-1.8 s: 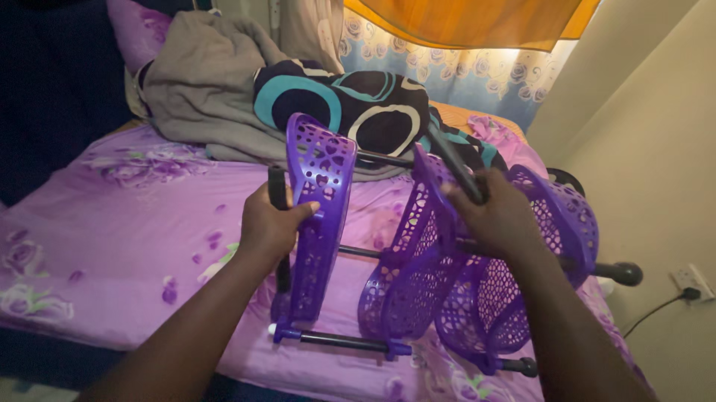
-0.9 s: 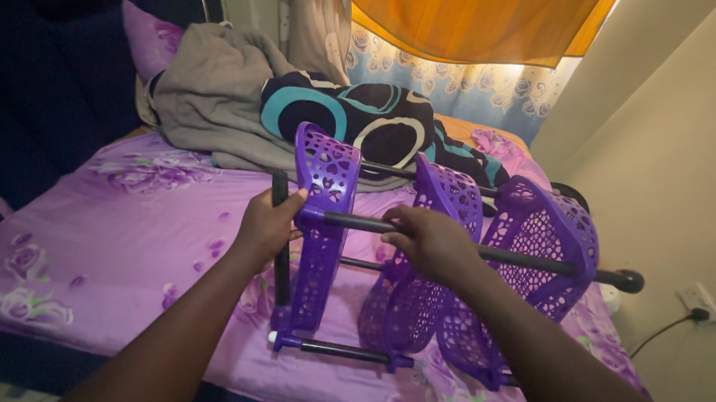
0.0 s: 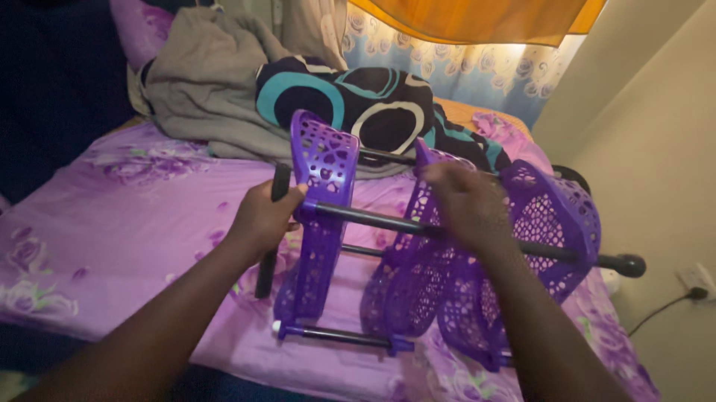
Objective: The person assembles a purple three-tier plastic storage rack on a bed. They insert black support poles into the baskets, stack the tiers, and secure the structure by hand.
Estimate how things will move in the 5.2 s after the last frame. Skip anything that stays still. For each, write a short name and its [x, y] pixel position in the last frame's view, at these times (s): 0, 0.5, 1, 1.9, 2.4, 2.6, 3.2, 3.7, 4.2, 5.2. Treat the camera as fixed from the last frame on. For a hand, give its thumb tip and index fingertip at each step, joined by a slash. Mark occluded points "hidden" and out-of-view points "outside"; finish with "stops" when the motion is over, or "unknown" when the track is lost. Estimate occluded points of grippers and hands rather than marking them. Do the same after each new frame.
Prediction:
purple three-tier plastic rack: [423, 248] [427, 244] [429, 248] [431, 253] [421, 251] [423, 248] [419, 251] [419, 249] [440, 244] [413, 219]
black support pole: [375, 220] [390, 216] [397, 222] [384, 236] [380, 221] [384, 218] [378, 217] [378, 211] [387, 208] [363, 120]
black support pole: [272, 230] [290, 206] [366, 226] [281, 200] [283, 257] [293, 255] [275, 252] [347, 299] [385, 290] [357, 202]
left hand: [303, 188]/[304, 202] [331, 193]/[310, 182] [403, 225]/[398, 215] [315, 164]/[304, 173] [310, 213]/[312, 204] [315, 212]/[320, 202] [307, 215]/[312, 199] [393, 271]/[384, 260] [414, 284]/[419, 271] [390, 192]/[396, 184]
right hand: [436, 183]/[434, 182] [460, 213]/[455, 216] [462, 220]/[455, 230] [462, 228]/[460, 248] [450, 216]/[450, 234] [455, 215]/[453, 233] [445, 212]/[446, 228] [444, 207]/[446, 223] [476, 211]/[465, 218] [526, 293]/[533, 293]

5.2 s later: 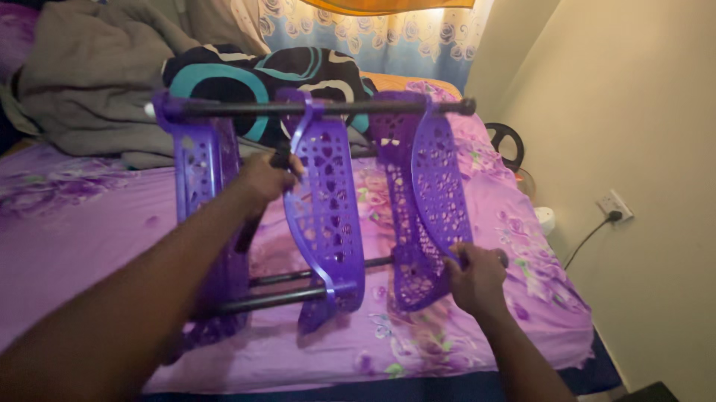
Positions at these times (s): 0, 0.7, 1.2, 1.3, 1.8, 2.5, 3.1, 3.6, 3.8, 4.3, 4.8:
purple three-tier plastic rack: [324, 207] [302, 220] [300, 235] [296, 236] [289, 238] [289, 238] [284, 239] [292, 242] [292, 243] [287, 244] [288, 239]
black support pole: [244, 109] [260, 117] [278, 145] [280, 148] [267, 148] [267, 148] [261, 151] [272, 153] [272, 153] [266, 152] [265, 149]
black support pole: [263, 199] [251, 180] [263, 184] [271, 193] [316, 229] [337, 302] [325, 290] [342, 292] [342, 289] [337, 291] [332, 291]
left hand: [297, 182]/[302, 173] [284, 173]/[287, 166] [300, 149]/[289, 155] [287, 131]/[287, 145] [305, 188]/[312, 198] [293, 298]/[298, 293] [294, 290]/[298, 283] [303, 282]/[309, 281] [307, 284]/[315, 278] [305, 291]/[312, 280] [296, 290]/[297, 260]
right hand: [445, 258]/[451, 257] [393, 278]/[405, 274] [388, 280]/[401, 274] [382, 281]/[399, 272] [335, 267]/[341, 251] [323, 303]/[311, 304] [366, 327]/[362, 330] [425, 283]/[427, 278] [404, 291]/[412, 274] [369, 320]/[369, 286] [314, 305]/[315, 284]

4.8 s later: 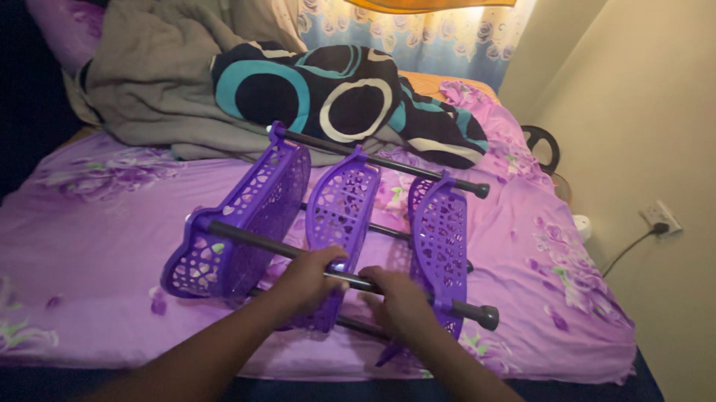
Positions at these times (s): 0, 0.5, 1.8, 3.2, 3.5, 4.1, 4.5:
black support pole: [380, 288] [375, 284] [380, 284] [369, 274] stops
left hand: [344, 285]/[345, 256] [333, 288]/[335, 270] [335, 278]/[338, 268] [316, 266]/[316, 249] [318, 270]/[318, 257] [323, 264]/[321, 252] [323, 263]/[320, 252]
right hand: [363, 302]/[363, 281] [365, 292]/[357, 270] [363, 281]/[375, 284] [346, 279]/[369, 278] [341, 269]/[361, 280] [353, 269]/[375, 274] [354, 266]/[371, 279]

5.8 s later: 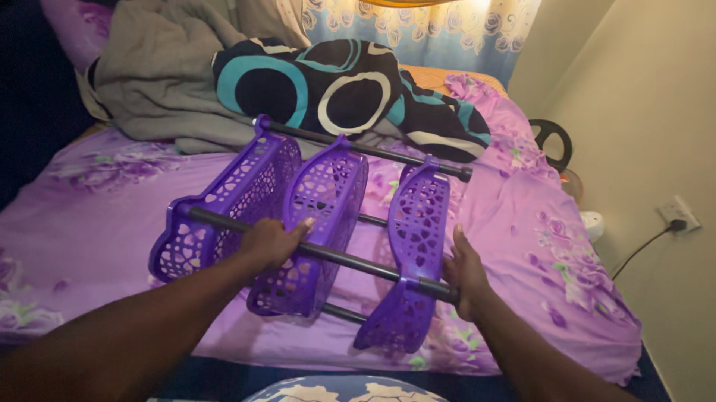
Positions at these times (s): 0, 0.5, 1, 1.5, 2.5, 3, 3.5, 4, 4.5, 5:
purple three-tier plastic rack: [319, 229] [313, 229] [313, 219] [348, 187] [286, 201] [309, 192] [323, 173] [329, 164] stops
black support pole: [352, 262] [345, 264] [307, 197] [251, 173] hidden hidden hidden hidden hidden hidden
left hand: [310, 222]/[283, 250] [298, 229]/[280, 237] [253, 183]/[252, 191] [238, 194]/[257, 200] [226, 144]/[218, 125] [348, 161]/[322, 126] [297, 149]/[301, 138] [302, 146]/[305, 135] [299, 146]/[306, 132] [304, 145]/[310, 129]
right hand: [461, 229]/[438, 237] [445, 246]/[428, 253] [465, 267]/[456, 281] [489, 151]/[454, 154] [367, 120]/[351, 131] [393, 214]/[385, 214] [448, 296]/[436, 272] [436, 298]/[435, 277] [433, 292]/[434, 276] [438, 279]/[451, 289]

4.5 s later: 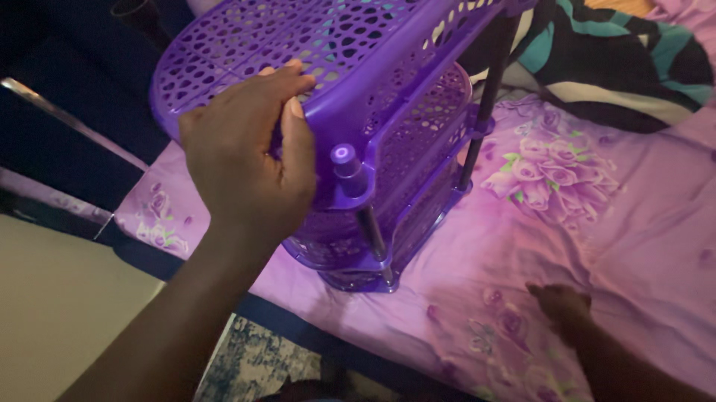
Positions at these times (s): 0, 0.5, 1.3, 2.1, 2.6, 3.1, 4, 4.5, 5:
purple three-tier plastic rack: [341, 134] [338, 139] [279, 153] [211, 163] [190, 156] [192, 164] [246, 143] [249, 116] [410, 102]
black support pole: hidden hidden hidden hidden [102, 186] [106, 193] hidden hidden [323, 195]
short black rack foot: [582, 299] [561, 288] [421, 207] [210, 153] [105, 165] [31, 175] [23, 116] outside [83, 170]
left hand: [291, 111]/[304, 89] [296, 110]/[306, 84] [302, 119]/[292, 99] [278, 131]/[276, 97] [264, 149]/[256, 98] [268, 158]/[255, 90] [126, 151]/[90, 81] [27, 141]/outside [186, 210]/[216, 213]
right hand: [534, 309]/[540, 288] [546, 293]/[564, 310] [487, 173]/[519, 144] [334, 144]/[344, 21] [309, 146]/[356, 83] [324, 170]/[382, 137] [354, 228]/[329, 215] [384, 192]/[368, 172] [451, 185]/[460, 192]

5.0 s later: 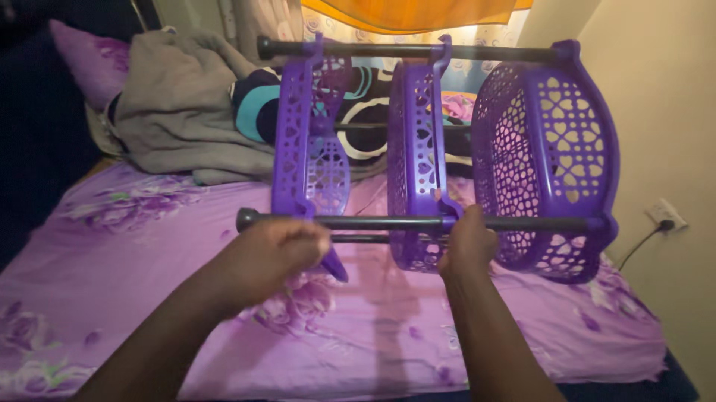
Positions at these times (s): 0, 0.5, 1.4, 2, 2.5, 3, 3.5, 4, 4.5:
purple three-tier plastic rack: [425, 162] [447, 178] [414, 188] [436, 185] [428, 192] [430, 192] [435, 198] [430, 198] [456, 197]
short black rack foot: [260, 220] [348, 322] [448, 326] [461, 322] [469, 337] [471, 336] [472, 344] [468, 346] [458, 344]
left hand: [315, 250]/[324, 253] [411, 161]/[415, 178] [407, 243]/[398, 262] [497, 220]/[495, 220] [571, 213]/[589, 189] [584, 204]/[585, 186] [591, 195]/[597, 165] [581, 206]/[595, 161] [365, 61]/[349, 56]
right hand: [472, 206]/[464, 215] [486, 222]/[487, 230] [476, 256]/[488, 248] [495, 219]/[493, 222] [508, 211]/[500, 224] [506, 211]/[502, 220] [505, 215]/[500, 236] [489, 232]/[505, 239] [397, 267]/[405, 273]

